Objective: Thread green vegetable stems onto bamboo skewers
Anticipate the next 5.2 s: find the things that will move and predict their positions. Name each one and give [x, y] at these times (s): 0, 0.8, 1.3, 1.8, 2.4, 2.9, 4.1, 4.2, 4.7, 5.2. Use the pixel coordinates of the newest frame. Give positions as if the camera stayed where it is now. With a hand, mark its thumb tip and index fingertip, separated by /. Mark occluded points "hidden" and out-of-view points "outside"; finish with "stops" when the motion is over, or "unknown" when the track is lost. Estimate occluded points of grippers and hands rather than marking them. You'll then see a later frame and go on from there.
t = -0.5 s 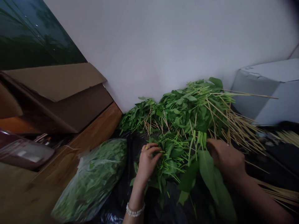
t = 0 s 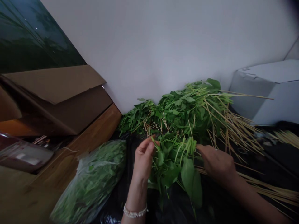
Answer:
bamboo skewer with leafy stems: [192, 145] [181, 149] [181, 150] [181, 151] [179, 153] [172, 132] [132, 115] [134, 114] [141, 118] [141, 119]
leafy green stem: [160, 153] [168, 158] [170, 159] [170, 160] [162, 159] [145, 125] hidden hidden hidden hidden
left hand: [152, 142]/[152, 136] [168, 149]/[167, 146] [171, 151]/[169, 147] [172, 153]/[169, 151] [169, 154]/[168, 151] [135, 137]/[143, 135] [138, 124]/[141, 126] [138, 123]/[140, 125] [143, 127]/[144, 126] [165, 146]/[165, 148]
right hand: [203, 152]/[196, 147] [198, 158]/[186, 152] [195, 160]/[185, 153] [196, 161]/[184, 154] [194, 160]/[185, 151] [196, 152]/[191, 149] [187, 163]/[182, 156] [188, 163]/[182, 156] [192, 156]/[188, 149] [201, 150]/[199, 151]

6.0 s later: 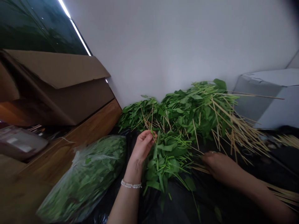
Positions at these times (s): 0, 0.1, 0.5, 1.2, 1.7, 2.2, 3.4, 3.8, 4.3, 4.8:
bamboo skewer: hidden hidden [198, 153] [190, 150] [190, 151] [193, 153] [214, 137] [227, 132] [224, 130] [218, 133]
leafy green stem: [156, 146] [156, 146] [165, 154] [170, 158] [170, 159] [175, 162] [195, 145] [204, 139] [204, 129] [200, 132]
left hand: [154, 135]/[155, 134] [153, 134]/[154, 133] [166, 140]/[166, 138] [178, 147]/[177, 144] [180, 148]/[177, 145] [183, 152]/[180, 148] [152, 137]/[155, 131] [156, 138]/[153, 125] [176, 149]/[180, 149] [172, 146]/[176, 141]
right hand: [210, 163]/[206, 167] [209, 163]/[205, 166] [203, 155]/[199, 157] [204, 156]/[190, 149] [205, 157]/[191, 149] [202, 161]/[190, 152] [216, 143]/[214, 140] [229, 138]/[227, 133] [231, 140]/[224, 130] [225, 143]/[217, 134]

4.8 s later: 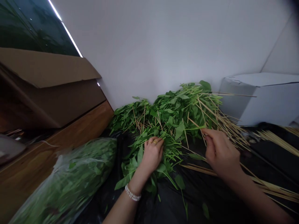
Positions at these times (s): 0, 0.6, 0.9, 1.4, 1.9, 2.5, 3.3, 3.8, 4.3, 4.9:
bamboo skewer: [202, 129] [202, 133] [188, 143] [180, 147] [180, 147] [179, 148] [180, 150] [178, 151] [203, 132] [201, 131]
leafy green stem: [186, 129] [184, 133] [175, 160] [170, 161] [170, 161] [169, 162] [168, 163] [170, 168] [210, 155] [188, 147]
leafy green stem: hidden [151, 140] [162, 148] [163, 148] [163, 148] [163, 151] [165, 156] [168, 160] [179, 149] [191, 137]
left hand: [163, 146]/[166, 141] [148, 134]/[146, 129] [160, 139]/[159, 136] [165, 143]/[163, 139] [165, 143]/[163, 139] [167, 145]/[165, 141] [169, 147]/[168, 146] [176, 152]/[173, 150] [158, 144]/[156, 147] [168, 171]/[172, 169]
right hand: [209, 139]/[201, 130] [206, 140]/[203, 134] [196, 150]/[189, 144] [191, 154]/[180, 147] [191, 154]/[180, 147] [191, 156]/[179, 148] [189, 158]/[178, 150] [187, 159]/[177, 151] [208, 142]/[201, 131] [204, 138]/[201, 131]

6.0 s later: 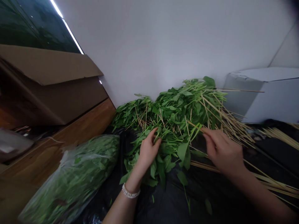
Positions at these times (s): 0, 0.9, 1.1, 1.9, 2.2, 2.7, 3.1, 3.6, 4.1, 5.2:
bamboo skewer: [201, 129] [210, 125] [209, 126] [208, 126] [209, 126] [184, 143] [183, 144] [183, 144] [183, 145] [182, 146]
leafy green stem: [187, 144] [192, 137] [191, 138] [191, 137] [191, 138] [175, 160] [173, 160] [173, 160] [173, 161] [172, 163]
leafy green stem: hidden hidden hidden [160, 157] [159, 149] [163, 155] [163, 155] [163, 156] stops
left hand: [161, 139]/[160, 129] [168, 152]/[172, 153] [171, 155]/[173, 154] [167, 142]/[168, 142] [148, 130]/[149, 131] [166, 139]/[166, 136] [167, 139]/[166, 137] [169, 141]/[168, 138] [168, 140]/[166, 137] [170, 143]/[169, 141]
right hand: [205, 137]/[200, 130] [213, 132]/[209, 126] [212, 132]/[208, 126] [211, 132]/[208, 127] [212, 132]/[208, 126] [190, 150]/[183, 144] [190, 151]/[182, 144] [190, 151]/[182, 145] [190, 151]/[182, 145] [190, 153]/[181, 146]

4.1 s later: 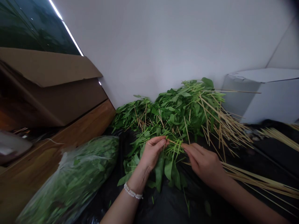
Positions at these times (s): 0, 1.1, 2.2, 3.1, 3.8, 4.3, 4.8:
bamboo skewer: [182, 146] [181, 147] [180, 149] [180, 150] [210, 124] [206, 126] [207, 127]
leafy green stem: [163, 157] [164, 159] [167, 161] [171, 164] [197, 133] hidden hidden
left hand: [167, 141]/[165, 138] [170, 144]/[168, 142] [174, 146]/[173, 146] [177, 148]/[176, 149] [171, 152]/[178, 148] [174, 153]/[177, 152] [163, 139]/[165, 138]
right hand: [189, 152]/[181, 146] [189, 154]/[180, 147] [187, 154]/[180, 148] [186, 153]/[180, 149] [214, 129]/[210, 127] [210, 131]/[207, 129] [211, 131]/[207, 128]

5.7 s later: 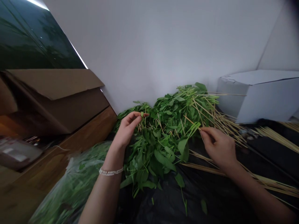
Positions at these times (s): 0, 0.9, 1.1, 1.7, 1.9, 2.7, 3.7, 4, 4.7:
bamboo skewer: [199, 128] [187, 137] [183, 140] [179, 145] [179, 146] [178, 148] [193, 133] [194, 133] [191, 135]
leafy green stem: [144, 133] [149, 158] [160, 158] [160, 161] [159, 161] [160, 163] [172, 153] [176, 150] [173, 151]
left hand: [141, 116]/[141, 115] [146, 137]/[146, 131] [159, 141]/[158, 137] [160, 141]/[161, 139] [160, 141]/[162, 139] [163, 143]/[164, 142] [139, 136]/[141, 136] [146, 142]/[146, 135] [140, 141]/[139, 140]
right hand: [202, 132]/[199, 130] [191, 141]/[189, 139] [187, 145]/[184, 143] [184, 151]/[179, 147] [184, 151]/[179, 147] [184, 153]/[178, 149] [196, 139]/[193, 135] [197, 138]/[195, 134] [194, 140]/[192, 136]

